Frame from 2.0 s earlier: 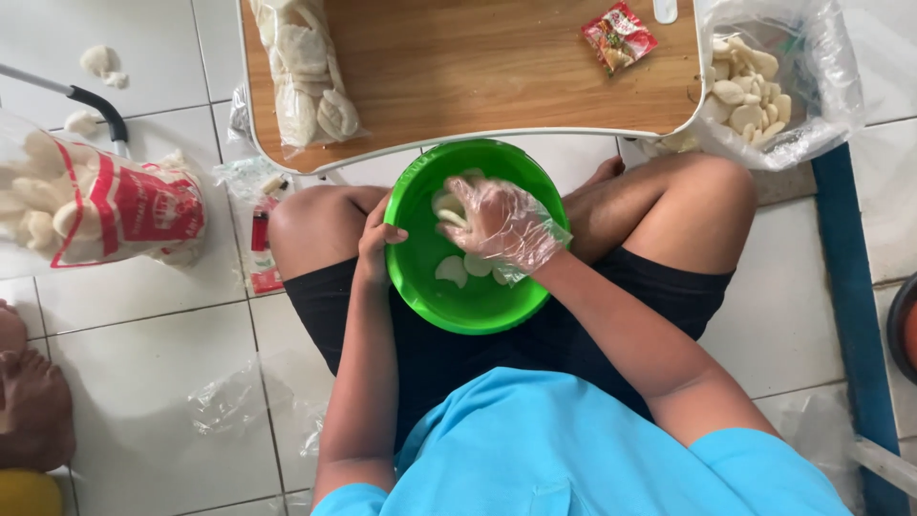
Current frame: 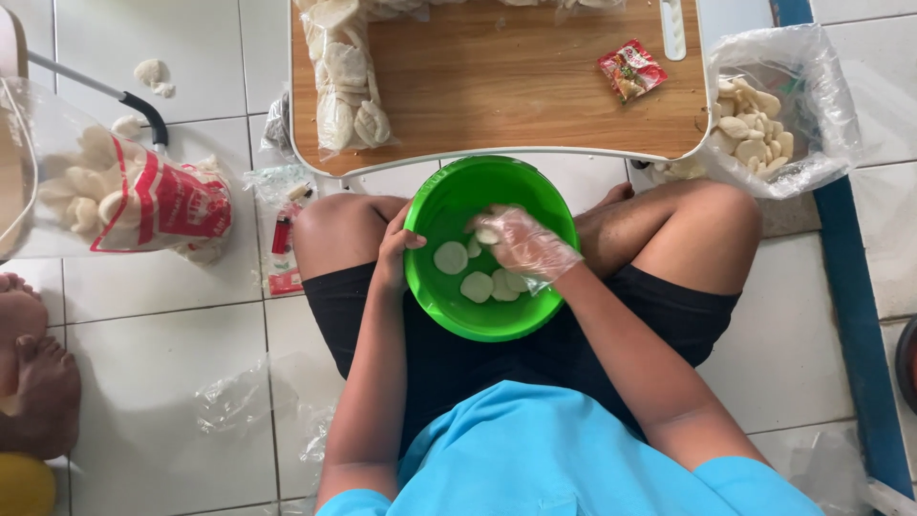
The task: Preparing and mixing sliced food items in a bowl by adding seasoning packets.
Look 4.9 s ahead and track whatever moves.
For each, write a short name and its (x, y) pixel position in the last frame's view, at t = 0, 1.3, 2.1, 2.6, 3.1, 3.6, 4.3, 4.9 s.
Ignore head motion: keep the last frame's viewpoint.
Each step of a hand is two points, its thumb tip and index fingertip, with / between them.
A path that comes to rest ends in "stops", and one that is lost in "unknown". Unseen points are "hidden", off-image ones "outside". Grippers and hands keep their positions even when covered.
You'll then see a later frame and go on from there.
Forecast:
right hand: (493, 240)/(462, 224) (489, 264)/(481, 219) (469, 231)/(487, 238) (494, 237)/(496, 220) (502, 218)/(503, 212) (501, 223)/(504, 224) (498, 228)/(506, 235) (501, 236)/(511, 234)

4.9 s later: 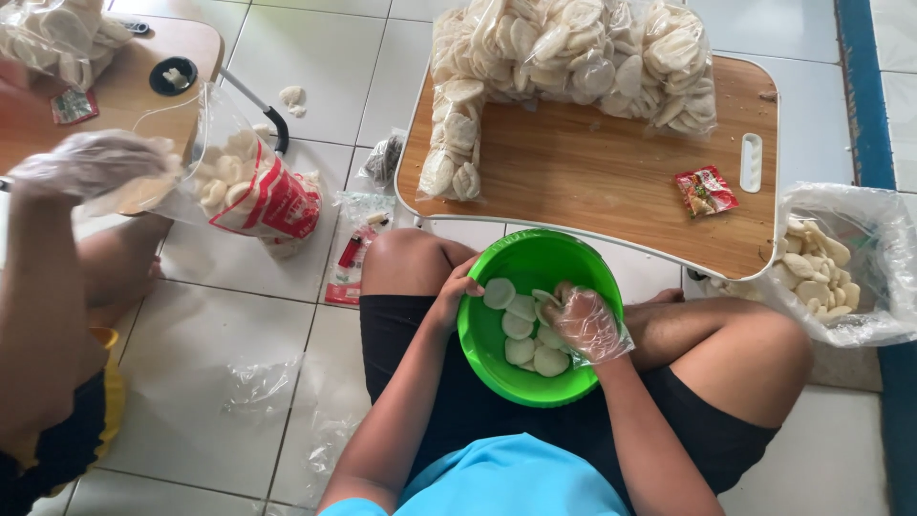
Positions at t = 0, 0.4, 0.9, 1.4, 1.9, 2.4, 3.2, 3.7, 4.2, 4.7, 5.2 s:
green plastic bowl: (540, 318) (543, 323) (543, 327) (540, 324) (542, 323) (546, 326) (547, 347) (610, 376) (586, 346) (567, 346) (568, 343)
bunch of white food slices: (529, 328) (528, 334) (529, 336) (528, 336) (526, 323) (528, 331) (551, 349) (564, 359) (595, 319) (564, 337) (549, 323)
left hand: (481, 293)/(502, 258) (483, 298)/(504, 264) (483, 302)/(505, 265) (479, 302)/(500, 264) (477, 301)/(498, 264) (485, 306)/(504, 271) (462, 322)/(482, 277) (507, 345)/(523, 318) (489, 335)/(507, 287) (489, 299)/(503, 293) (475, 316)/(494, 289)
right hand: (546, 306)/(556, 306) (545, 314)/(554, 315) (548, 317)/(555, 318) (549, 317)/(554, 310) (552, 324)/(539, 284) (542, 315)/(525, 295) (629, 343)/(637, 320) (713, 349)/(706, 339) (713, 346)/(706, 319) (661, 322)/(654, 317) (672, 323)/(658, 317)

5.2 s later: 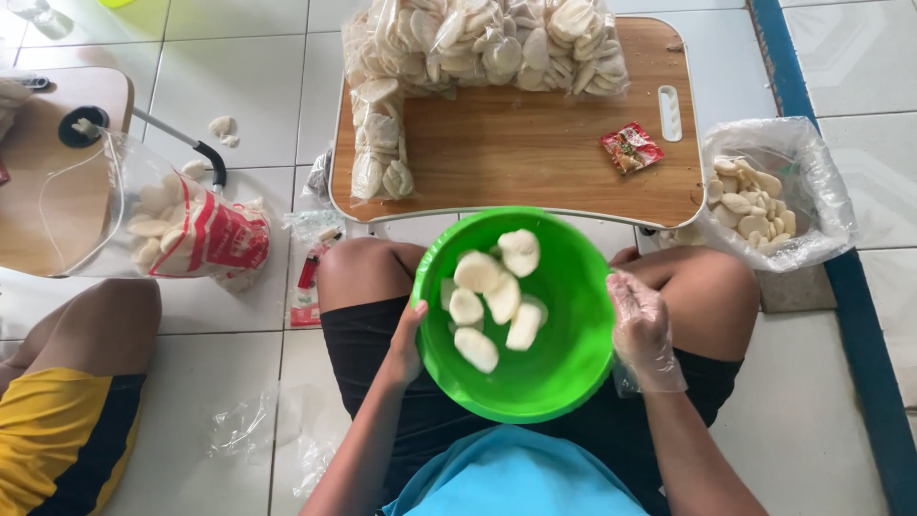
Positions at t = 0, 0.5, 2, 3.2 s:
green plastic bowl: (514, 314) (509, 295) (496, 317) (451, 293)
bunch of white food slices: (493, 298) (504, 263) (487, 305) (482, 310)
left hand: (419, 304)/(436, 275) (408, 328)/(408, 271) (420, 316)/(427, 284) (388, 309)/(398, 263)
right hand: (608, 276)/(596, 273) (609, 286)/(612, 275) (575, 291)/(582, 275) (500, 301)/(493, 271)

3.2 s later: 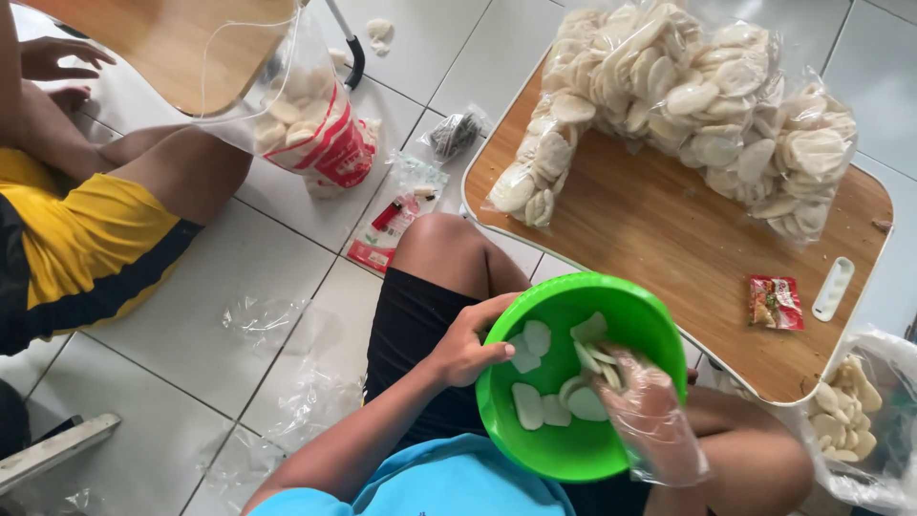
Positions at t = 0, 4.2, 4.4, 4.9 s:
green plastic bowl: (580, 377) (679, 235) stops
bunch of white food slices: (570, 376) (655, 247) stops
red lighter: (387, 215) (386, 221) (384, 230) (415, 185)
left hand: (512, 357)/(535, 303) (392, 229)/(377, 223) (385, 237)/(373, 232) (415, 191)/(414, 180)
right hand: (594, 380)/(603, 346) (910, 386)/(882, 381) (907, 381)/(885, 380) (899, 366)/(905, 347)

